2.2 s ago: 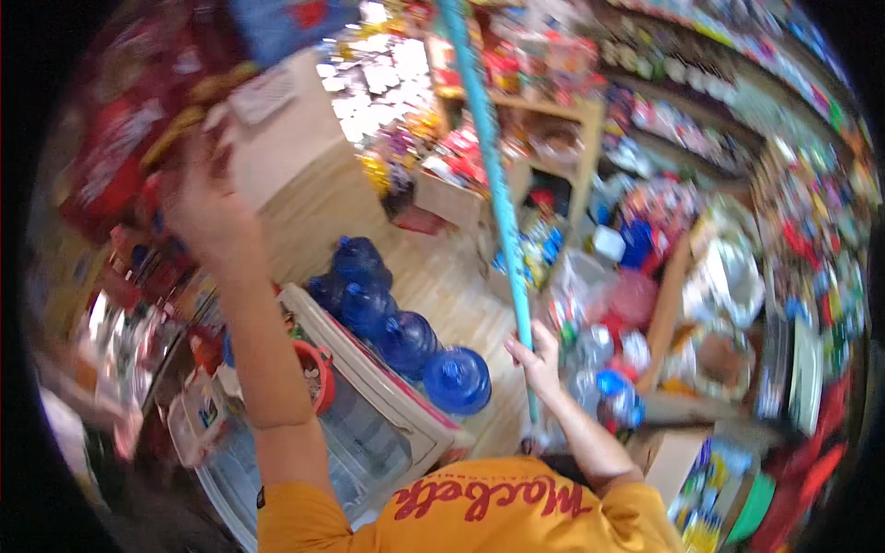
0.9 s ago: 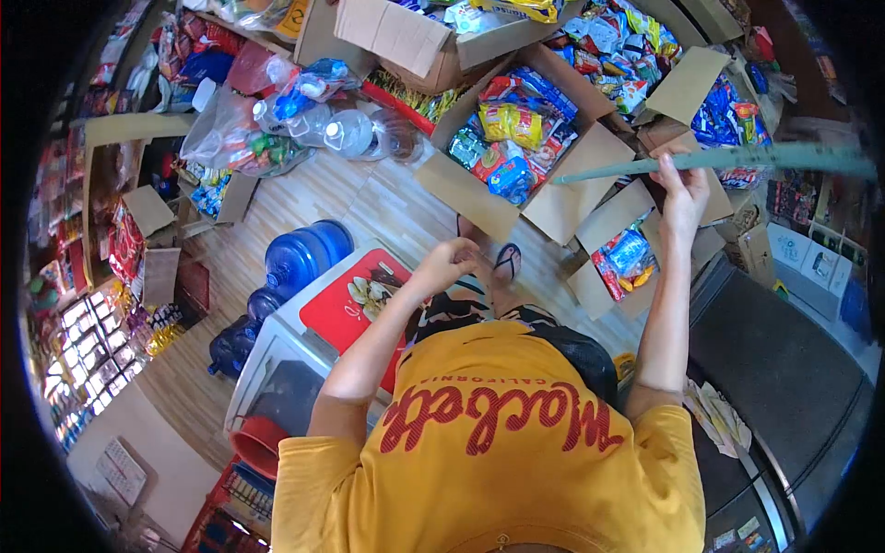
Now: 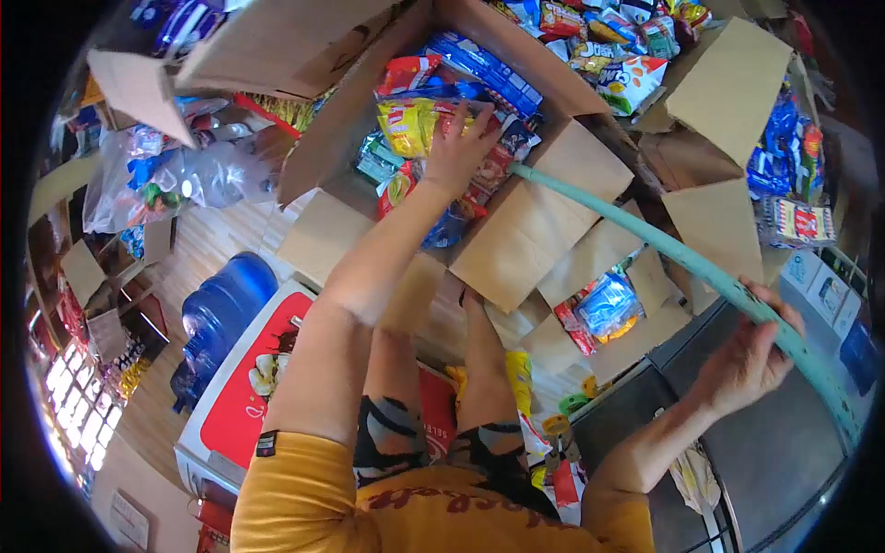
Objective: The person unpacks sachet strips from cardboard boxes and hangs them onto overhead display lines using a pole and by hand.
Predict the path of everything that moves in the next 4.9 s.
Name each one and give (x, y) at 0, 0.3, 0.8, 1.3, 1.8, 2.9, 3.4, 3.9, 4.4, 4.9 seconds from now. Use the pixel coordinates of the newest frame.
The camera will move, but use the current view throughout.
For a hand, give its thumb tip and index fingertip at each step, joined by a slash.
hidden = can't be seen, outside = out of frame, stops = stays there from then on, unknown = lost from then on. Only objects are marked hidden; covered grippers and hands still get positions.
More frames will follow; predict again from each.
long teal pole: (712, 274) (697, 223) (670, 204) (642, 193) (482, 106) (486, 58) stops
white Rebisco crackers pack: hidden hidden (431, 173) (431, 173) (431, 173) (388, 146) (377, 151) (372, 153) (366, 171) (399, 235)
yellow snack pack: (412, 126) (404, 141) (358, 138) stops
bright blue snack pack: (445, 228) (445, 228) (445, 228) (399, 198) (365, 192) stops
dark blue snack pack: (445, 94) (445, 94) (445, 94) (445, 94) (445, 94) (445, 94) (445, 94) (445, 94) (410, 112) (414, 167)
red coffee sachet strip: (487, 177) (487, 177) (487, 177) (487, 177) (487, 177) (487, 177) (467, 189) (444, 204) (427, 189) (427, 189)
left hand: (478, 152)/(495, 128) (431, 168)/(435, 158) (421, 223)/(421, 177) (387, 194)/(382, 170) (408, 190)/(423, 162) (345, 168)/(329, 177) (338, 176)/(323, 187) (339, 178)/(320, 188) (338, 232)/(336, 230) (379, 264)/(369, 266)
right hand: (776, 328)/(785, 301) (799, 281)/(801, 246) (796, 257)/(792, 215) (802, 232)/(800, 196) (461, 50)/(465, 29) (410, 219)/(408, 211) (435, 196)/(436, 192) (460, 239)/(462, 235) (436, 124)/(455, 111) (435, 213)/(432, 195)

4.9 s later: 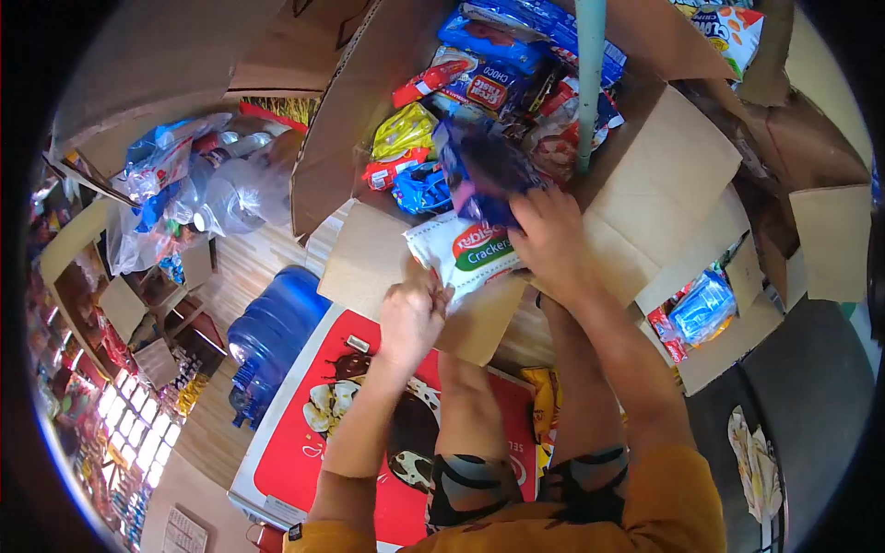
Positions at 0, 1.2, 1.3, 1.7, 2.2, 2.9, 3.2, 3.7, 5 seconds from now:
light blue Nescafe sachet strip: hidden hidden hidden (457, 104) (457, 104) (457, 104) (463, 103) (470, 93) (495, 240)
purple Great Taste Choco sachet strip: (477, 83) (466, 105) (463, 127) (418, 206) (398, 228) (398, 225) (391, 229) (384, 247) (379, 218)
white Rebisco crackers pack: (467, 252) (485, 243) (485, 243) (485, 243) (485, 243) (485, 243) (485, 243) hidden hidden
dark blue snack pack: (487, 169) (513, 188) (522, 208) (526, 231) (526, 231) hidden hidden hidden hidden
left hand: (445, 295)/(432, 301) (461, 112)/(457, 109) (448, 148)/(441, 138) (423, 255)/(408, 232) (414, 287)/(409, 268) (400, 288)/(397, 267) (397, 290)/(395, 267) (398, 302)/(390, 281) (403, 284)/(408, 287)
right hand: (516, 224)/(511, 200) (541, 173)/(537, 154) (539, 180)/(538, 161) (521, 196)/(526, 188) (489, 123)/(490, 121) (473, 96)/(477, 88) (462, 101)/(480, 101) (480, 87)/(478, 88) (533, 302)/(539, 241)

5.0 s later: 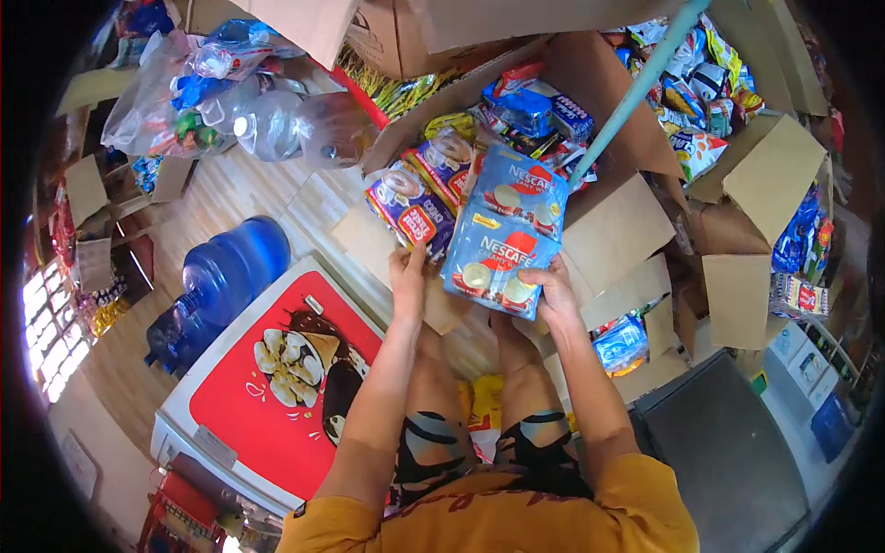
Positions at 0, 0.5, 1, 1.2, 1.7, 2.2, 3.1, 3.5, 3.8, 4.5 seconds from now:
light blue Nescafe sachet strip: (506, 228) (508, 236) (502, 319) outside hidden (504, 229) (415, 433) outside outside hidden
purple Great Taste Choco sachet strip: (426, 187) (430, 167) (546, 152) (508, 177) (569, 257) (443, 146) (454, 191) stops
left hand: (420, 242)/(417, 249) (466, 189)/(476, 193) (340, 225)/(367, 216) (198, 378)/(225, 351) (136, 524)/(134, 477) (450, 211)/(434, 192) (383, 477)/(376, 442) outside unknown
right hand: (521, 274)/(530, 239) (519, 272)/(531, 234) (508, 440)/(532, 327) outside unknown

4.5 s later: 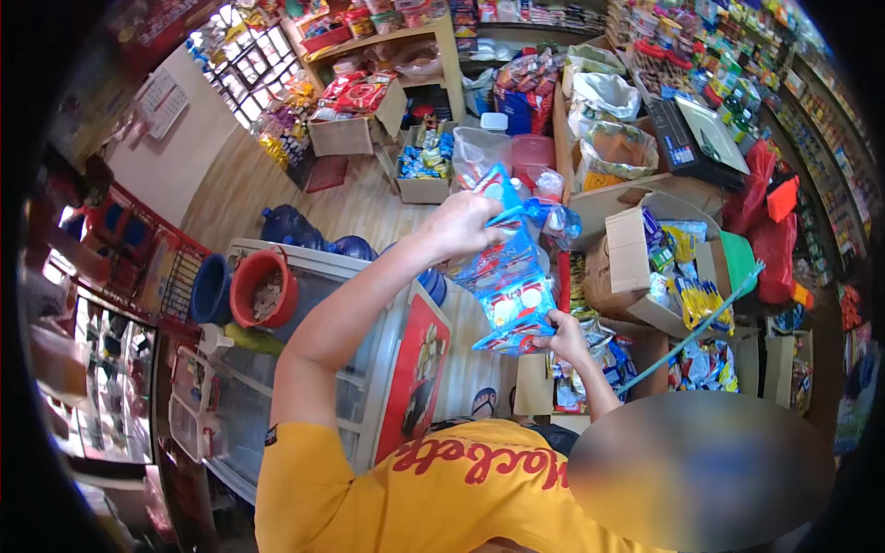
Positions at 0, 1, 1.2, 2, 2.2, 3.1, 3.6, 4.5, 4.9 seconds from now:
light blue Nescafe sachet strip: (506, 265) (451, 377) (450, 401) (434, 215) (426, 211) (479, 220) (482, 238) (530, 203) (554, 238)
left hand: (504, 238)/(491, 224) (482, 281)/(477, 281) (458, 307)/(451, 309) (442, 278)/(431, 268) (426, 246)/(382, 220) (487, 245)/(483, 224) (465, 205)/(455, 191) (505, 218)/(507, 206) (535, 200)/(536, 187)
right hand: (536, 342)/(547, 330) (502, 171)/(505, 173) (487, 100)/(487, 93) (444, 20)/(441, 16) (435, 46)/(433, 41) (470, 123)/(470, 107) (513, 183)/(503, 182) (562, 152)/(544, 153) (676, 254)/(684, 244)

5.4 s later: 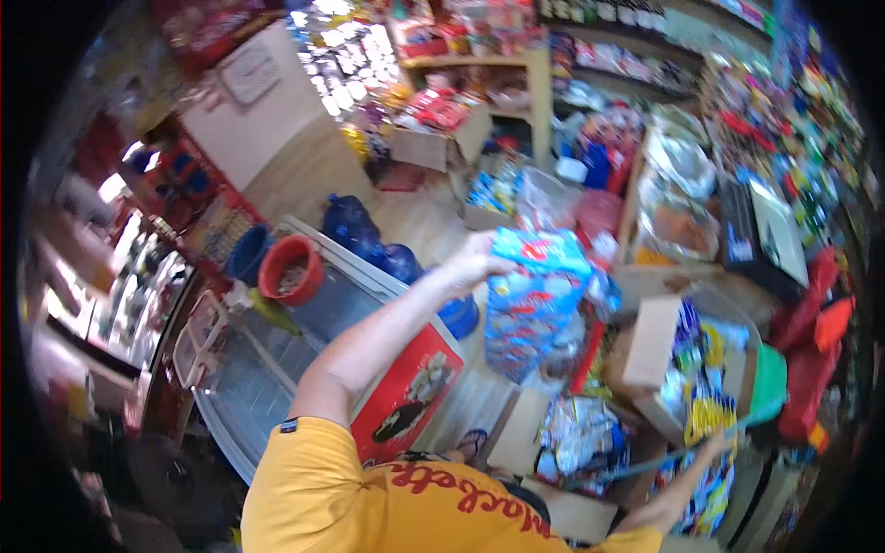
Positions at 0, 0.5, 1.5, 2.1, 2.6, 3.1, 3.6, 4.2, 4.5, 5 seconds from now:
long teal pole: (684, 451) (647, 426) (515, 335) (466, 346) (506, 274) (584, 165) (485, 129) (480, 5) outside hidden
light blue Nescafe sachet strip: (532, 297) (486, 238) (429, 225) (392, 182) (424, 135) (461, 41) outside outside hidden hidden
left hand: (515, 269)/(524, 250) (450, 182)/(457, 159) (408, 106)/(402, 104) (361, 86)/(361, 71) (420, 88)/(411, 55) outside unknown
right hand: (722, 424)/(729, 426) (592, 382)/(606, 372) (512, 251)/(510, 245) (495, 228)/(501, 239) (501, 192)/(489, 194) (526, 102)/(509, 96) (514, 221)/(516, 221) outside outside unknown

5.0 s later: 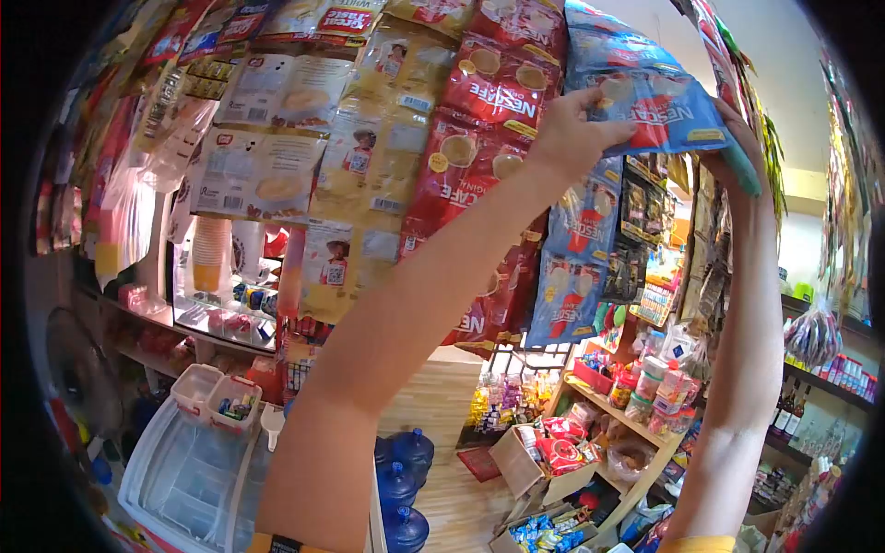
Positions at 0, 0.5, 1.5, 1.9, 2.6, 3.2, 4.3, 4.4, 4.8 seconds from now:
long teal pole: (737, 159) (696, 292) (556, 481) (612, 427) (593, 383) (577, 387) (615, 380) (630, 345) (548, 231)
light blue Nescafe sachet strip: (636, 83) (614, 235) (591, 286) (646, 226) (602, 203) (608, 209) (581, 201) (589, 198) (628, 189)
left hand: (631, 127)/(610, 96) (614, 210)/(606, 172) (577, 368)/(589, 310) (637, 195)/(633, 143) (580, 243)/(576, 192) (574, 287)/(584, 232) (544, 290)/(549, 247) (550, 297)/(555, 258) (592, 241)/(567, 160)
right hand: (705, 95)/(695, 97) (699, 363)/(702, 322) (539, 531)/(535, 532) (604, 450)/(596, 456) (574, 454)/(569, 455) (546, 479)/(542, 479) (522, 547)/(527, 547) (518, 537)/(523, 537) (491, 508)/(509, 483)

